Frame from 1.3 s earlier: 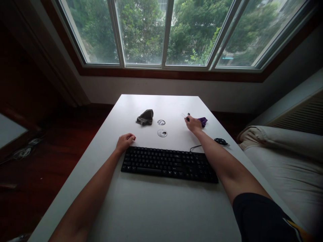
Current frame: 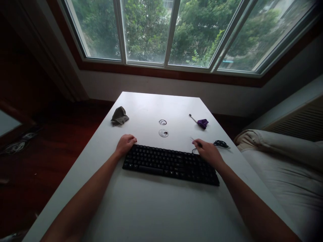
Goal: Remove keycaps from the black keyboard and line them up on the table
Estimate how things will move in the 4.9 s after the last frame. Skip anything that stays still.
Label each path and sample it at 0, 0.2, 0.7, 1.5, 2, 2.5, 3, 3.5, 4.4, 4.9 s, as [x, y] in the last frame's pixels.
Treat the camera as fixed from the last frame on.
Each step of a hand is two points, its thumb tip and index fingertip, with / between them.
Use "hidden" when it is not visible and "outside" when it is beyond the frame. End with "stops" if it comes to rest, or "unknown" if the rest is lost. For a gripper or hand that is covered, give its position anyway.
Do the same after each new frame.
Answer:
black keyboard: [171, 164] [171, 164] [168, 154] stops
black wire keycap puller: [198, 145] [212, 159] [208, 147] [144, 128] [135, 131] [133, 131] [130, 132] [132, 132] [132, 130] [135, 128]
left hand: [136, 139]/[137, 143] [134, 134]/[138, 140] [130, 127]/[135, 133] [129, 141]/[131, 140] [128, 140]/[130, 140] [129, 140]/[130, 140] [130, 141]/[130, 139] [130, 141]/[131, 139] [129, 138]/[130, 136] [132, 139]/[132, 132]
right hand: [193, 144]/[191, 145] [211, 157]/[208, 156] [203, 146]/[203, 145] [145, 136]/[145, 131] [134, 128]/[135, 129] [132, 127]/[135, 127] [129, 137]/[130, 135] [132, 136]/[131, 135] [130, 133]/[131, 134] [133, 131]/[134, 131]

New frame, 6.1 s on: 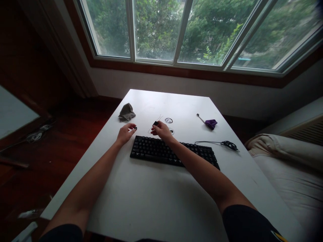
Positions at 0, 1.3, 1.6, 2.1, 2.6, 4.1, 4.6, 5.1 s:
black wire keycap puller: [155, 124] [159, 154] [159, 154] [162, 150] [191, 136] [212, 120] [173, 121] [148, 128]
black keycap: [136, 128] [144, 115] stops
left hand: [136, 130]/[137, 127] [143, 117]/[144, 114] [143, 116]/[143, 115] [143, 117]/[144, 114] [141, 121]/[142, 118] [144, 132]/[144, 135] [142, 136]/[144, 137] [141, 137]/[143, 137]
right hand: [152, 126]/[154, 127] [155, 161]/[154, 161] [155, 162]/[154, 161] [159, 155]/[159, 155] [188, 139]/[187, 140] [209, 122]/[210, 124] [172, 124]/[172, 123] [147, 131]/[147, 130]

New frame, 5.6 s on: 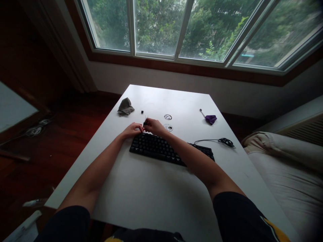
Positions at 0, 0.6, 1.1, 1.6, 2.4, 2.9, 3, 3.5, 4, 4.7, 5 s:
black wire keycap puller: [145, 124] [147, 127] [149, 122] [153, 122] [153, 122] [168, 126] [171, 129] [175, 134] stops
black keycap: hidden hidden [146, 129] [148, 129] [149, 130] [145, 124] [145, 120] [148, 111] [148, 111] [145, 111] [144, 111]
left hand: [141, 132]/[143, 133] [142, 133]/[144, 131] [145, 130]/[146, 129] [147, 131]/[147, 124] [148, 131]/[150, 129] [145, 125]/[146, 124] [145, 122]/[146, 120] [147, 114]/[148, 112] [147, 114]/[148, 110] [145, 113]/[146, 111] [144, 113]/[144, 111]
right hand: [145, 127]/[145, 126] [145, 130]/[145, 129] [148, 125]/[148, 125] [150, 123]/[153, 123] [151, 124]/[153, 124] [165, 128]/[167, 128] [167, 131]/[170, 131] [173, 135]/[174, 135] stops

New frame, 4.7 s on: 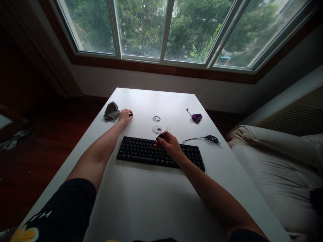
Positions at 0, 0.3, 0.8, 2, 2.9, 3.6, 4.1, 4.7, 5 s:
black wire keycap puller: [160, 136] [161, 137] [161, 137] [152, 134] [134, 128] [135, 131] [140, 126] [144, 125] [144, 126]
left hand: [132, 116]/[132, 115] [130, 116]/[131, 114] [130, 116]/[130, 114] [127, 119]/[129, 117] [131, 136]/[134, 137] [132, 139]/[134, 138] [135, 135]/[137, 134] [138, 134]/[140, 128] [138, 134]/[141, 131]
right hand: [158, 138]/[160, 137] [158, 138]/[160, 138] [158, 138]/[160, 138] [150, 135]/[151, 136] [133, 131]/[134, 131] [134, 134]/[134, 134] [138, 126]/[140, 128] [143, 124]/[144, 125] [144, 124]/[144, 125]

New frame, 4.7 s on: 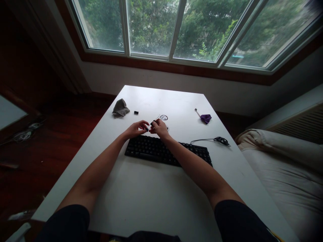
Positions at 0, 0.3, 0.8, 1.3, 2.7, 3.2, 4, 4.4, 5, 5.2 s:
black wire keycap puller: [153, 123] [153, 124] [154, 123] [157, 125] [173, 132] [174, 132] [163, 130] [150, 128] [147, 130] [150, 128]
black keycap: [147, 130] [149, 129] [150, 129] [151, 130] [141, 112] stops
left hand: [147, 131]/[149, 125] [147, 132]/[151, 129] [148, 131]/[151, 130] [151, 132]/[153, 130] [140, 114]/[142, 112] [140, 115]/[142, 113] [139, 114]/[142, 111] [143, 126]/[145, 126] [144, 135]/[144, 135] [146, 137]/[148, 136]
right hand: [153, 122]/[154, 123] [153, 122]/[154, 124] [153, 122]/[154, 124] [156, 124]/[157, 125] [174, 130]/[175, 132] [174, 129]/[175, 132] [163, 129]/[164, 131] [150, 129]/[149, 129] [146, 132]/[145, 132] [149, 129]/[149, 130]

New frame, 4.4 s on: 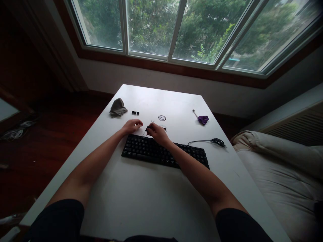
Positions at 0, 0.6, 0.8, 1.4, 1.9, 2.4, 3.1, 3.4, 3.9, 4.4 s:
black wire keycap puller: [148, 128] [145, 130] [148, 129] [154, 126] [155, 128] [157, 127] [172, 138] stops
black keycap: hidden hidden [146, 136] [148, 133] [149, 133] [150, 131] [144, 113] stops
left hand: [142, 126]/[143, 126] [142, 136]/[142, 135] [145, 138]/[146, 137] [148, 134]/[151, 126] [148, 136]/[151, 134] [150, 133]/[152, 131] [144, 115]/[145, 113] stops
right hand: [148, 129]/[148, 130] [144, 133]/[144, 133] [147, 130]/[147, 131] [152, 125]/[154, 127] [153, 126]/[155, 128] [156, 127]/[157, 128] [171, 138]/[172, 140] stops

